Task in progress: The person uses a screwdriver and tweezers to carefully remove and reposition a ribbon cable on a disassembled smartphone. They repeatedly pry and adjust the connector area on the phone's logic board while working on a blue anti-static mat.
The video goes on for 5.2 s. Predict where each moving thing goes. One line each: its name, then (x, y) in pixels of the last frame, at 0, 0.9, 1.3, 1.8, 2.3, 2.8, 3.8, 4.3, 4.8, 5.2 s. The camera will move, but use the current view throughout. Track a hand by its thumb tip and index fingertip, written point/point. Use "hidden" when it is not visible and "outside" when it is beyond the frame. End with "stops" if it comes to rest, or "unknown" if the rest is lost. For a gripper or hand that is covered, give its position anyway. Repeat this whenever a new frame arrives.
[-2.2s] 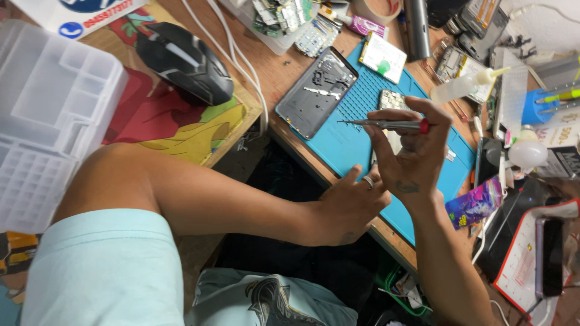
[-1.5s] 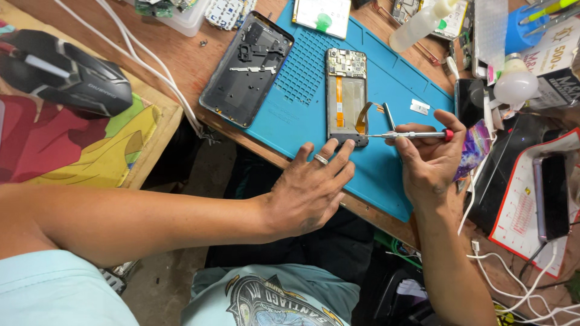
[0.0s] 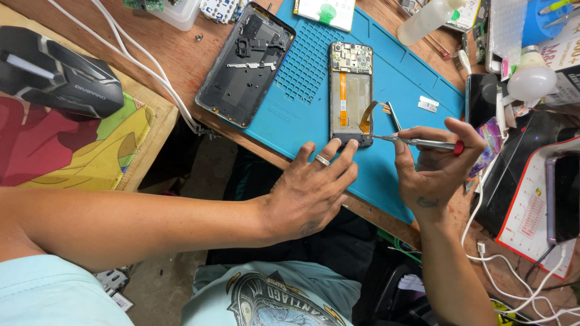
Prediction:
silver precision screwdriver with red cap: (420, 142) (399, 135) (407, 135) (405, 133) (403, 135) (363, 91) (433, 127) (424, 137) (417, 139) (413, 140)
left hand: (339, 197)/(348, 167) (336, 197)/(346, 165) (338, 196)/(348, 167) (337, 196)/(347, 167) (336, 195)/(347, 166) (338, 194)/(350, 160) (335, 193)/(347, 162) (345, 157)/(354, 133) (353, 156)/(349, 147) (351, 152)/(346, 150)
right hand: (398, 142)/(443, 128) (387, 124)/(413, 125) (390, 129)/(422, 123) (383, 135)/(420, 122) (378, 135)/(416, 119) (346, 91)/(376, 85) (418, 123)/(463, 108) (406, 134)/(449, 113) (404, 137)/(445, 116) (400, 137)/(442, 119)

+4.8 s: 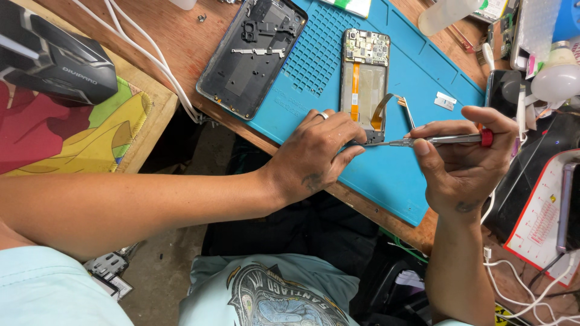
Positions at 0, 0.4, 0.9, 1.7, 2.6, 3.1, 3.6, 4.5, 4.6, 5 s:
silver precision screwdriver with red cap: (433, 140) (429, 141) (427, 143) (445, 143) (431, 140) (442, 141) (439, 140) stops
left hand: (362, 155)/(359, 145) (361, 150)/(355, 148) (361, 149)/(353, 149) (348, 155)/(367, 128) (361, 140)/(357, 134) (371, 135)/(362, 130) (373, 137)/(362, 132) (372, 133)/(359, 130) stops
right hand: (419, 137)/(467, 117) (415, 137)/(463, 119) (407, 147)/(460, 124) (422, 143)/(481, 125) (407, 139)/(467, 125) (424, 137)/(482, 122) (419, 136)/(474, 121) (425, 142)/(481, 133) stops

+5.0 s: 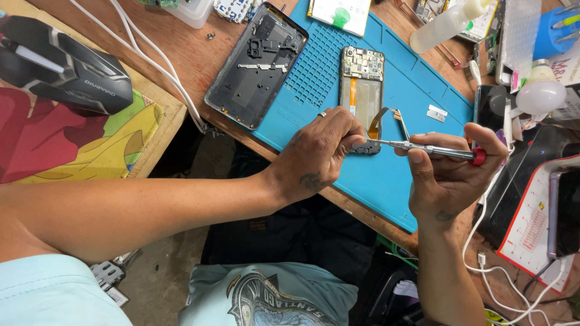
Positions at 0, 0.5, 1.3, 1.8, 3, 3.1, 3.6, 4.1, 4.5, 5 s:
silver precision screwdriver with red cap: (428, 149) (427, 147) (420, 149) (422, 149) (403, 156) (402, 154) (390, 147) (387, 150) (399, 152) (400, 147)
left hand: (366, 140)/(353, 137) (365, 141)/(353, 137) (361, 137)/(350, 135) (335, 142)/(357, 138) (340, 151)/(358, 134) (339, 152)/(357, 135) stops
right hand: (415, 149)/(466, 138) (413, 148)/(461, 132) (411, 152)/(448, 148) (402, 146)/(454, 138) (384, 155)/(427, 136) (384, 152)/(422, 138) (372, 139)/(397, 137) (367, 151)/(399, 133) (372, 149)/(412, 138) (379, 142)/(414, 129)

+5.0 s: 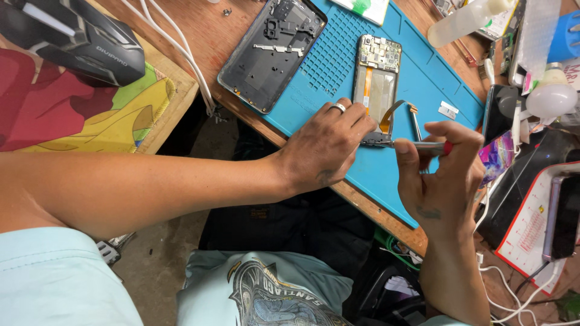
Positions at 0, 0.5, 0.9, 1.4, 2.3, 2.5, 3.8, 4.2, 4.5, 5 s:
silver precision screwdriver with red cap: (419, 146) (413, 150) (412, 150) (425, 102) (325, 54) (326, 54) (423, 144) (422, 141) stops
left hand: (348, 146)/(370, 127) (348, 145)/(369, 126) (347, 146)/(365, 130) (348, 147)/(358, 135) (347, 159)/(360, 149) (350, 157)/(360, 153) (342, 154)/(371, 116) (340, 149)/(368, 118) (343, 147)/(368, 119) (345, 145)/(367, 120)
right hand: (397, 139)/(436, 128) (386, 145)/(426, 137) (385, 146)/(428, 140) (395, 104)/(456, 87) (309, 58)/(339, 25) (308, 59)/(340, 27) (398, 143)/(442, 127) (397, 142)/(439, 126) stops

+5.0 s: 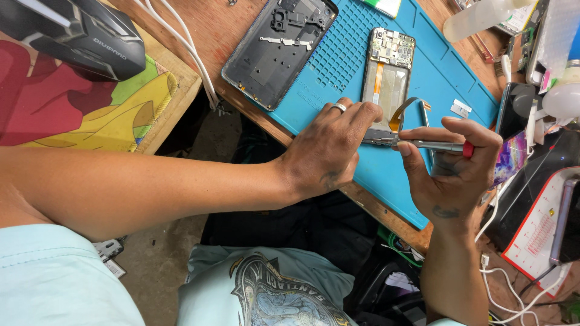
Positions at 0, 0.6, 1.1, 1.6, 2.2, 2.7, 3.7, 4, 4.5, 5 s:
silver precision screwdriver with red cap: (429, 145) (416, 154) (399, 146) (401, 142) (400, 149) (405, 149) (395, 149) (400, 154) (372, 63) (336, 55)
left hand: (349, 146)/(374, 122) (348, 145)/(375, 122) (346, 146)/(371, 121) (345, 146)/(373, 119) (349, 150)/(375, 121) (352, 149)/(383, 123) (353, 150)/(383, 122) (354, 152)/(384, 122) (362, 158)/(378, 146) (361, 161)/(363, 159)
right hand: (401, 144)/(449, 130) (390, 149)/(435, 139) (379, 144)/(409, 127) (379, 136)/(404, 130) (378, 143)/(404, 130) (383, 155)/(414, 144) (380, 153)/(408, 139) (383, 154)/(416, 143) (348, 66)/(392, 42) (321, 62)/(352, 26)

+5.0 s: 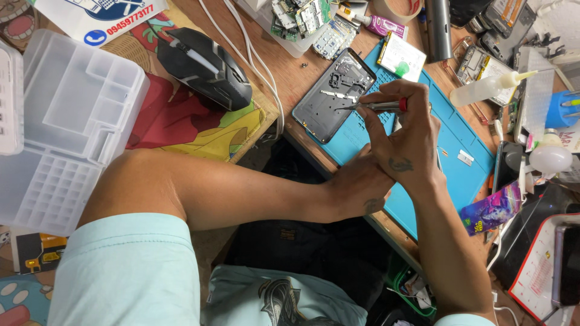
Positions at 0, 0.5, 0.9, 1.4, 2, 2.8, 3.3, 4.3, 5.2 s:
silver precision screwdriver with red cap: (373, 107) (461, 151) (464, 187) (449, 184) (444, 183) (424, 172) (436, 167) (424, 168) hidden
left hand: (381, 189)/(383, 187) (385, 185)/(401, 164) (391, 184)/(414, 148) (389, 183)/(414, 145) (388, 181)/(414, 145) (386, 181)/(412, 147) (384, 183)/(410, 151) (390, 182)/(413, 158) (386, 180)/(412, 156)
right hand: (361, 111)/(387, 89) (442, 152)/(489, 138) (443, 185)/(486, 180) (426, 183)/(466, 175) (422, 183)/(461, 173) (410, 173)/(435, 163) (421, 171)/(442, 158) (415, 177)/(433, 169) (406, 176)/(423, 172)

